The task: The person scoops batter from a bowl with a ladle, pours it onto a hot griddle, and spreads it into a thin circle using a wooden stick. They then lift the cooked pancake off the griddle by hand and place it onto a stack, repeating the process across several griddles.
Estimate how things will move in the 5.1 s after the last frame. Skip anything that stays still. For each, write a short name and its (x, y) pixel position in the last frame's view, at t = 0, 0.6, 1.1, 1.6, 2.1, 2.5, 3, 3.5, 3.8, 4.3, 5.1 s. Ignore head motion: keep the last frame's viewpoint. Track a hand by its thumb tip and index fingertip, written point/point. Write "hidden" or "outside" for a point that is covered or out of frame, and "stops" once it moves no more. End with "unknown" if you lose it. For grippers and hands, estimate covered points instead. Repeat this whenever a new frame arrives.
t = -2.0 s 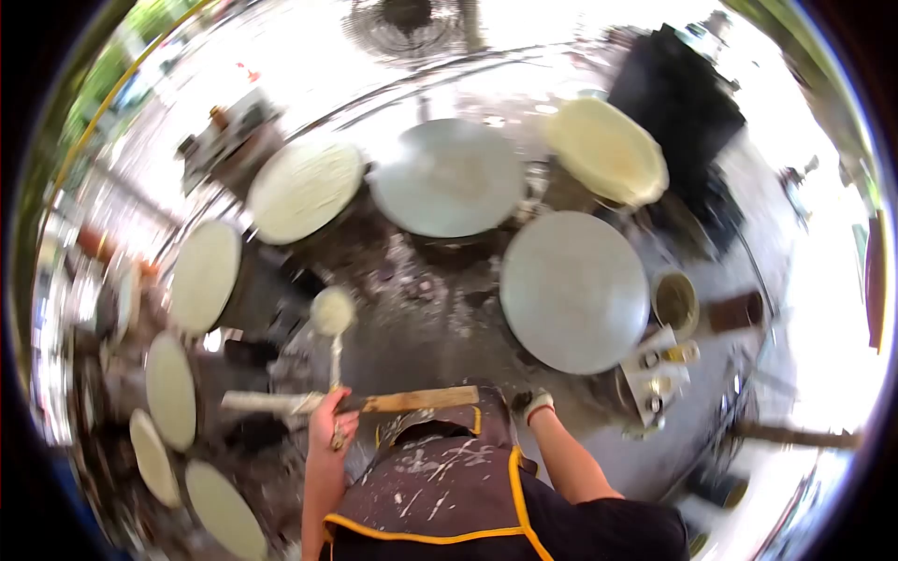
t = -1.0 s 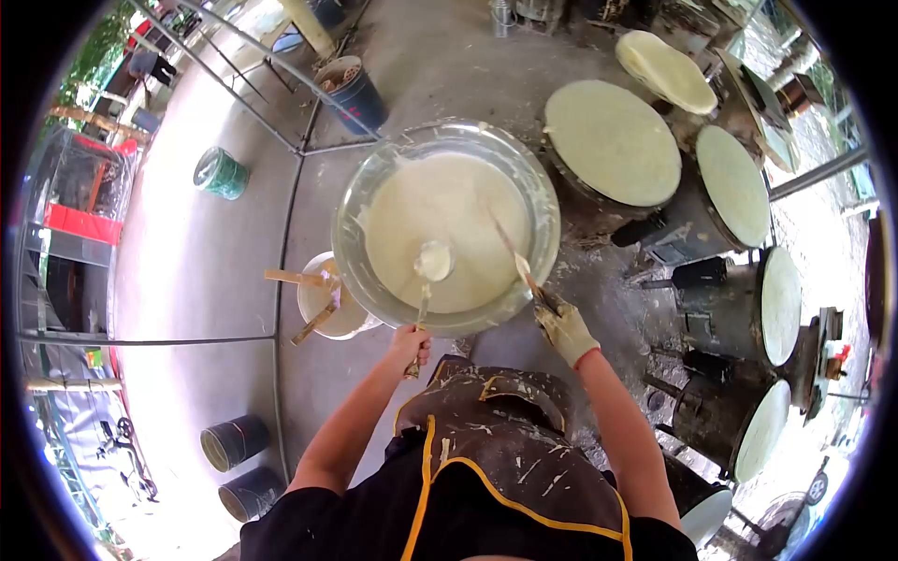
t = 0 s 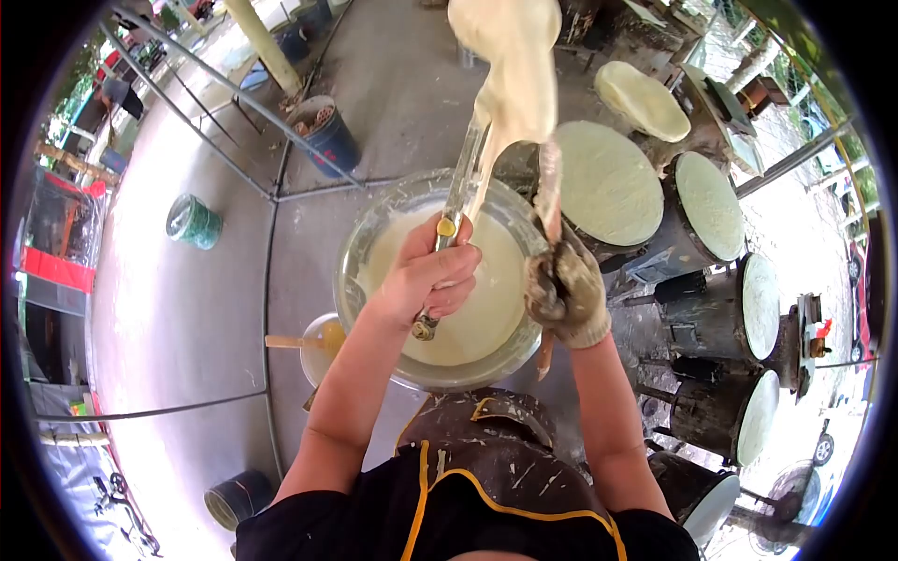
long-handled metal ladle: (474, 147) (648, 425) outside outside outside outside (675, 549) (694, 535) (708, 521) (671, 522) (647, 528)
flat wooden spreading stick: (550, 224) (616, 425) (619, 550) outside outside outside outside outside outside outside outside
left hand: (471, 251)/(461, 243) (609, 447)/(601, 451) outside (638, 546)/(641, 545) (657, 545)/(657, 544) (673, 535)/(675, 541) (692, 513)/(691, 528) (695, 510)/(699, 514) (689, 515)/(689, 514) (656, 514)/(660, 510) (637, 512)/(642, 510)
right hand: (564, 249)/(538, 221) (606, 443)/(618, 427) outside/(606, 559) outside outside outside outside outside outside outside outside

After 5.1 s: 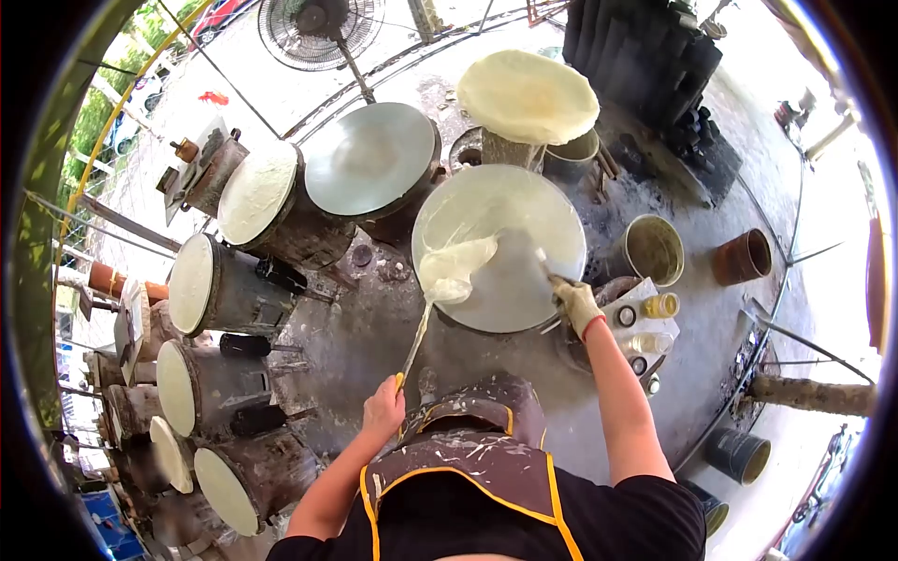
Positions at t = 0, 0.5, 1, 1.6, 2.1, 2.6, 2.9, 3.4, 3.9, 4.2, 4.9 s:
long-handled metal ladle: (425, 320) (376, 281) (279, 308) (298, 317) (388, 357) (417, 355) (411, 340) (399, 336) (426, 340) (424, 332) (431, 310)
flat wooden spreading stick: (556, 282) (453, 331) (438, 322) (444, 327) (527, 338) (516, 351) (564, 278) (534, 310) (553, 280) (545, 269) (546, 341)
left hand: (400, 391)/(397, 380) (357, 358)/(358, 348) (282, 374)/(286, 371) (303, 389)/(306, 379) (383, 434)/(395, 429) (411, 431)/(419, 425) (395, 414)/(406, 410) (384, 396)/(390, 392) (412, 396)/(416, 394) (420, 379)/(416, 387) (419, 387)/(413, 394)
right hand: (553, 278)/(548, 281) (451, 353)/(448, 345) (432, 322)/(442, 318) (438, 350)/(441, 348) (527, 365)/(530, 363) (523, 366)/(527, 361) (564, 300)/(571, 289) (530, 311)/(534, 302) (546, 298)/(547, 292) (547, 290)/(546, 282) (539, 335)/(541, 324)

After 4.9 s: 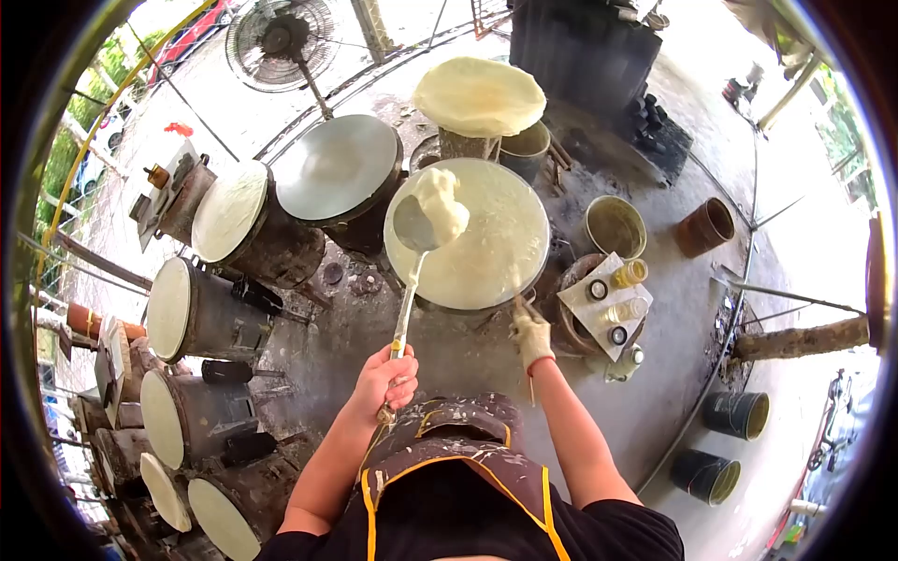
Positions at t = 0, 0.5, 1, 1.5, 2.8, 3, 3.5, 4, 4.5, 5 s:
long-handled metal ladle: (413, 278) (303, 214) (344, 143) (321, 131) (263, 164) (244, 157) (202, 191) (192, 221) (204, 221) (185, 237)
flat wooden spreading stick: (525, 316) (471, 259) (367, 203) (360, 183) (361, 155) (318, 163) (343, 144) (323, 177) (353, 173) (311, 222)
left hand: (409, 356)/(404, 364) (298, 271)/(298, 274) (328, 176)/(328, 173) (296, 166)/(301, 160) (232, 206)/(238, 189) (229, 197)/(229, 185) (210, 227)/(212, 223) (203, 252)/(206, 248) (214, 257)/(217, 251) (183, 278)/(189, 272)
right hand: (517, 310)/(517, 300) (472, 275)/(477, 265) (363, 207)/(371, 198) (353, 186)/(364, 188) (351, 166)/(357, 166) (324, 169)/(330, 174) (347, 149)/(349, 151) (346, 172)/(353, 179) (364, 166)/(366, 173) (307, 233)/(308, 234)

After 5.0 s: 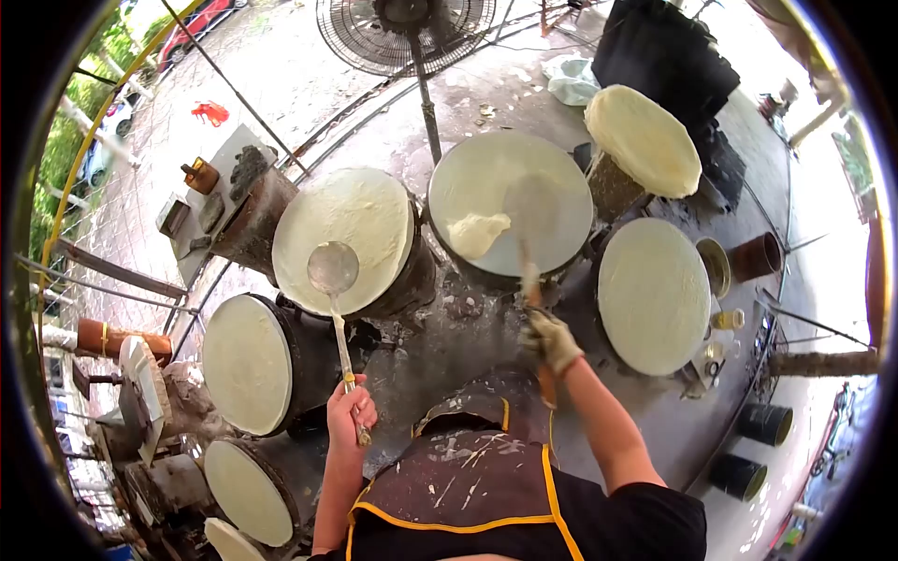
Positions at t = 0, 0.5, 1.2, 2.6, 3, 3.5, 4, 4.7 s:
long-handled metal ladle: (338, 320) (301, 350) (380, 340) (440, 301) (479, 301) (490, 277) (500, 277) (266, 451)
flat wooden spreading stick: (533, 297) (458, 305) (537, 311) (566, 244) (585, 230) (569, 268) (577, 298) (296, 322)
left hand: (356, 390)/(362, 378) (311, 414)/(317, 408) (397, 414)/(401, 406) (444, 377)/(447, 369) (482, 370)/(483, 365) (506, 326)/(500, 328) (504, 350)/(511, 347) (298, 474)/(299, 474)
right hand: (533, 314)/(525, 310) (448, 313)/(454, 311) (532, 331)/(529, 330) (570, 257)/(568, 250) (584, 241)/(583, 236) (584, 286)/(575, 286) (575, 296)/(570, 287) (311, 347)/(313, 340)

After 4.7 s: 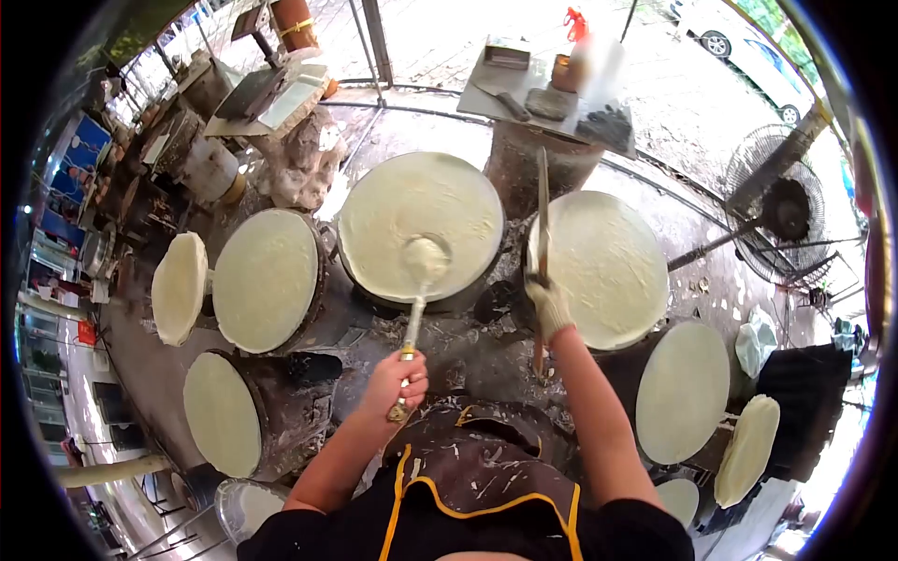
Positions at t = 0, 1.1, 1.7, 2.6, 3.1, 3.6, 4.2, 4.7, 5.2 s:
long-handled metal ladle: (418, 306) (292, 270) (326, 258) (479, 227) (495, 273) (642, 321) (678, 352) (555, 450) outside
flat wooden spreading stick: (543, 255) (497, 234) (537, 231) (643, 319) (717, 327) (852, 411) (747, 445) (617, 383) (320, 532)
thin round pancake: (421, 227) (416, 232) (449, 222) (585, 263) (637, 273) (806, 427) (747, 442) stops
left hand: (421, 359)/(419, 359) (295, 314)/(301, 312) (327, 299)/(331, 299) (456, 264)/(462, 266) (482, 313)/(484, 314) (623, 355)/(626, 360) (657, 386)/(659, 389) (541, 498)/(550, 495) outside
right hand: (531, 284)/(529, 278) (480, 232)/(489, 245) (517, 237)/(515, 240) (635, 310)/(633, 315) (699, 324)/(694, 316) (844, 426)/(846, 423) (745, 460)/(746, 459) (628, 425)/(632, 394) (343, 538)/(340, 529)

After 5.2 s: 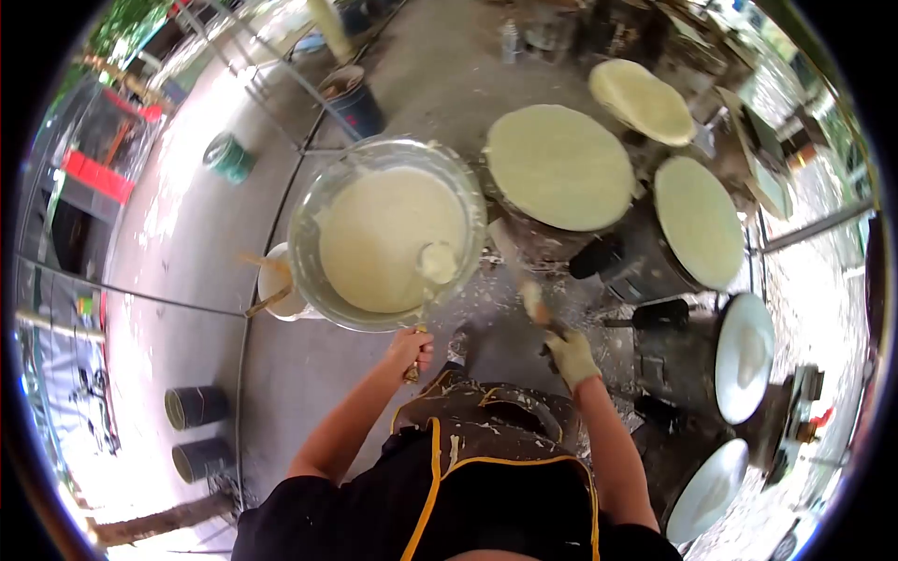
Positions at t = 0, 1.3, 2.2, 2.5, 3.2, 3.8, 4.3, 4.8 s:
long-handled metal ladle: (427, 297) (418, 161) (763, 489) (733, 493) (756, 463) (765, 437) (763, 425) (790, 417)
flat wooden spreading stick: (532, 297) (517, 187) (691, 509) (688, 512) (720, 495) (729, 481) (714, 498) (735, 470)
left hand: (430, 336)/(428, 338) (416, 228)/(405, 227) (744, 486)/(747, 480) (719, 484)/(720, 482) (750, 439)/(752, 438) (762, 400)/(766, 414) (760, 389)/(764, 399) (772, 415)/(770, 417)
right hand: (547, 333)/(545, 324) (535, 209)/(524, 201) (685, 507)/(689, 504) (687, 510)/(686, 514) (718, 493)/(713, 491) (725, 483)/(721, 480) (714, 492)/(712, 491) (725, 486)/(722, 480)

